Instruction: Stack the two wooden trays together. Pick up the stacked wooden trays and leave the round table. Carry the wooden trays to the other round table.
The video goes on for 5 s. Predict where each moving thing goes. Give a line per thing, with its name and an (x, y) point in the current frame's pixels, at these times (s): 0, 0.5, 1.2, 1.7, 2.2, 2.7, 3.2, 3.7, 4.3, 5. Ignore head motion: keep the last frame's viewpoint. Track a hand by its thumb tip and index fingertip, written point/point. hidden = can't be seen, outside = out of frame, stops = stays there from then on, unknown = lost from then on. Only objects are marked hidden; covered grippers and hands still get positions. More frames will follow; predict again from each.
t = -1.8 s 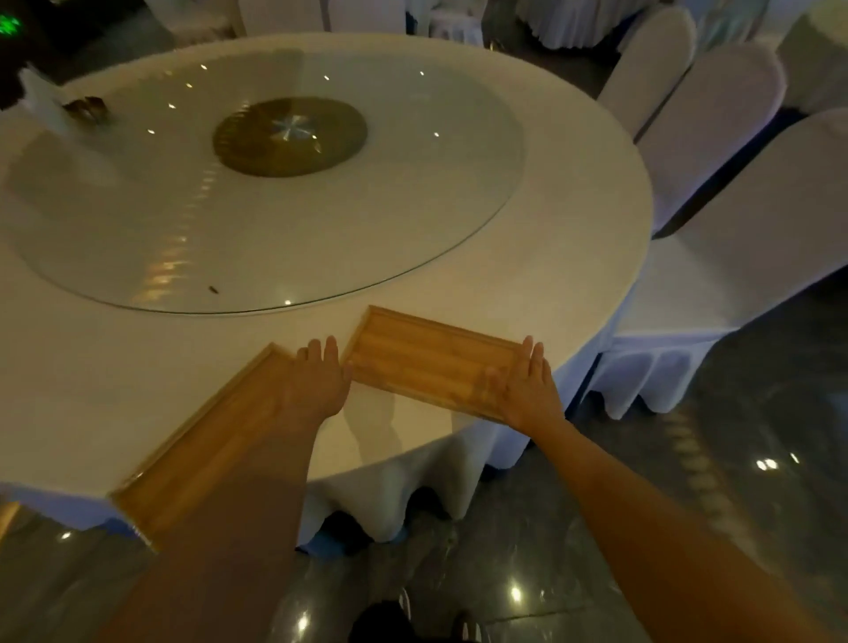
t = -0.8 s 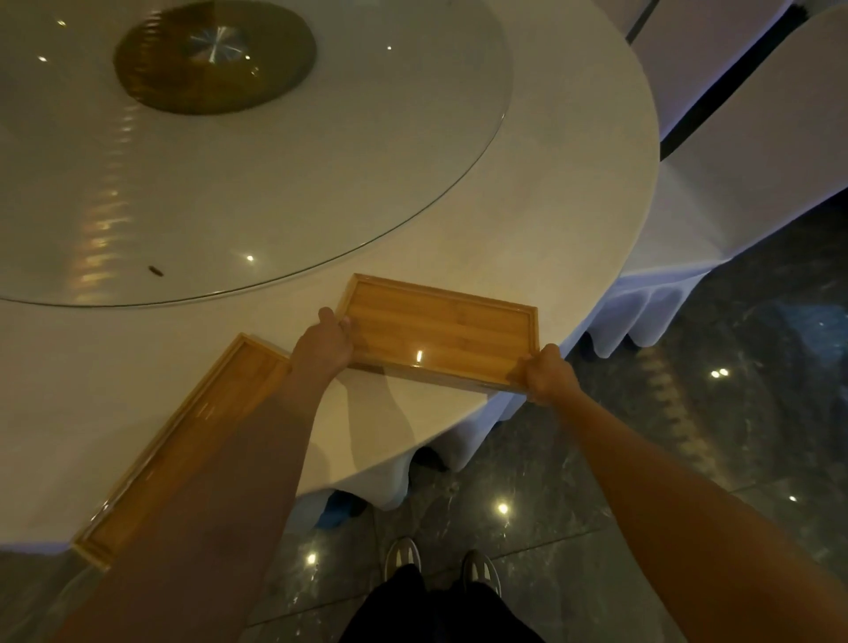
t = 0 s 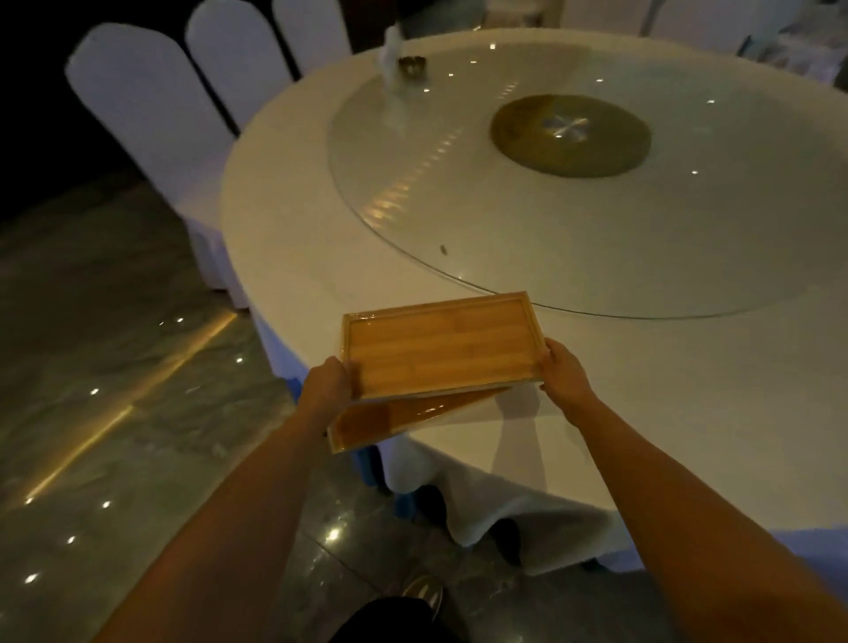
rectangular wooden tray: (443, 346) (409, 380) (410, 380) (407, 373) (534, 347) outside outside hidden hidden hidden
right hand: (533, 345)/(529, 346) (496, 364)/(492, 360) (488, 354)/(493, 369) (496, 359)/(500, 370) (639, 395)/(626, 402) outside unknown

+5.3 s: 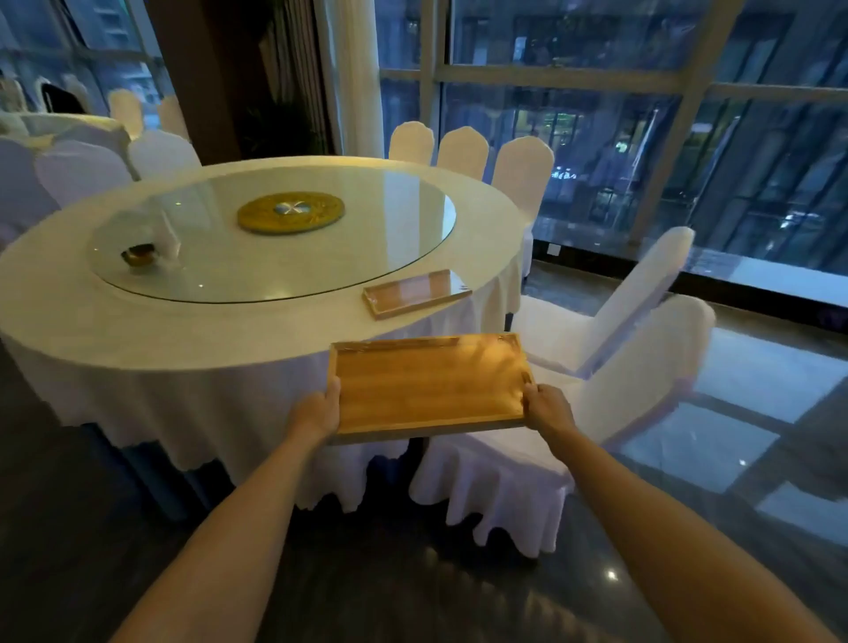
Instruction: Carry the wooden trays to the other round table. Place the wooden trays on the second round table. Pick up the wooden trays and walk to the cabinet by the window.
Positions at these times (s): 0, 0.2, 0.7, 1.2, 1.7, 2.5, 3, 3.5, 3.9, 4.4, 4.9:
rectangular wooden tray: (429, 383) (430, 339) (428, 286) (423, 285) (417, 284) (416, 285) (416, 288) (417, 284) (467, 266) (638, 241) outside
rectangular wooden tray: hidden hidden hidden hidden hidden hidden hidden hidden (464, 287) (624, 268) outside
rectangular wooden tray: (416, 293) (416, 293) (416, 293) hidden hidden hidden hidden hidden (464, 301) (620, 283) outside
left hand: (335, 377)/(331, 409) (355, 338)/(348, 364) (374, 285)/(367, 311) (374, 286)/(370, 309) (367, 289)/(363, 311) (367, 288)/(361, 309) (372, 290)/(367, 310) (371, 279)/(366, 295) (424, 254)/(422, 271) (584, 215)/(573, 234) outside/(847, 279)
right hand: (528, 384)/(516, 401) (506, 340)/(498, 354) (480, 280)/(475, 286) (472, 278)/(467, 285) (463, 277)/(462, 279) (464, 280)/(463, 281) (455, 272)/(459, 289) (460, 271)/(463, 286) (515, 261)/(519, 278) (710, 248)/(704, 270) outside

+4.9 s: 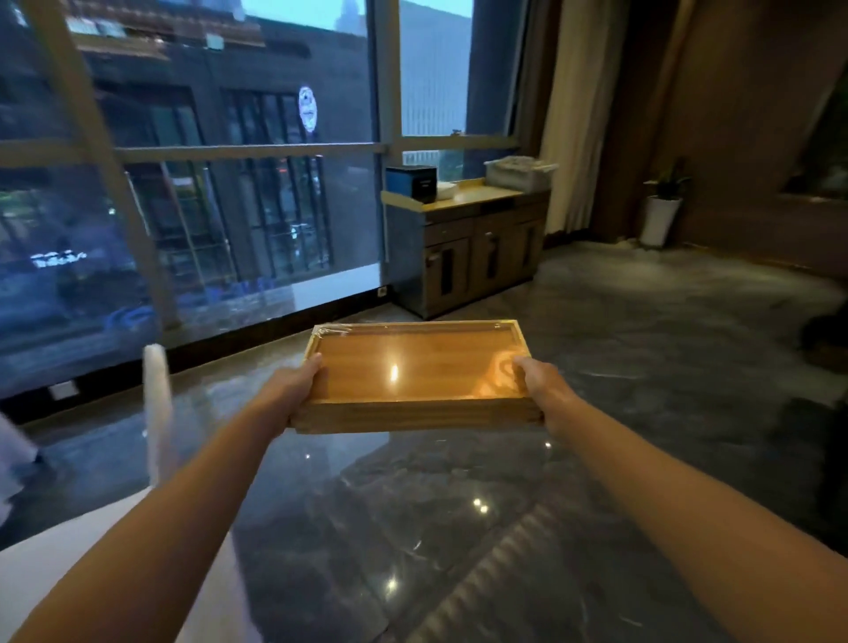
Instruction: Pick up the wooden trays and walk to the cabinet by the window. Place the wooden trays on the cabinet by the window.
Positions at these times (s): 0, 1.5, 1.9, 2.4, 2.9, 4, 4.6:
rectangular wooden tray: (417, 363) (536, 203) (524, 187) (514, 181) (496, 180) (464, 185) (463, 185)
rectangular wooden tray: (417, 415) (535, 218) (524, 199) (516, 191) (498, 188) (469, 191) (467, 191)
rectangular wooden tray: (417, 427) (535, 221) (524, 201) (516, 192) (499, 189) (470, 191) (468, 191)
left hand: (320, 353)/(317, 378) (508, 196)/(500, 209) (501, 183)/(494, 192) (496, 178)/(494, 187) (480, 178)/(479, 186) (454, 185)/(452, 191) (452, 185)/(451, 192)
right hand: (511, 357)/(504, 371) (567, 200)/(564, 211) (549, 184)/(548, 193) (534, 177)/(533, 185) (513, 176)/(511, 183) (476, 183)/(477, 184) (474, 183)/(475, 184)

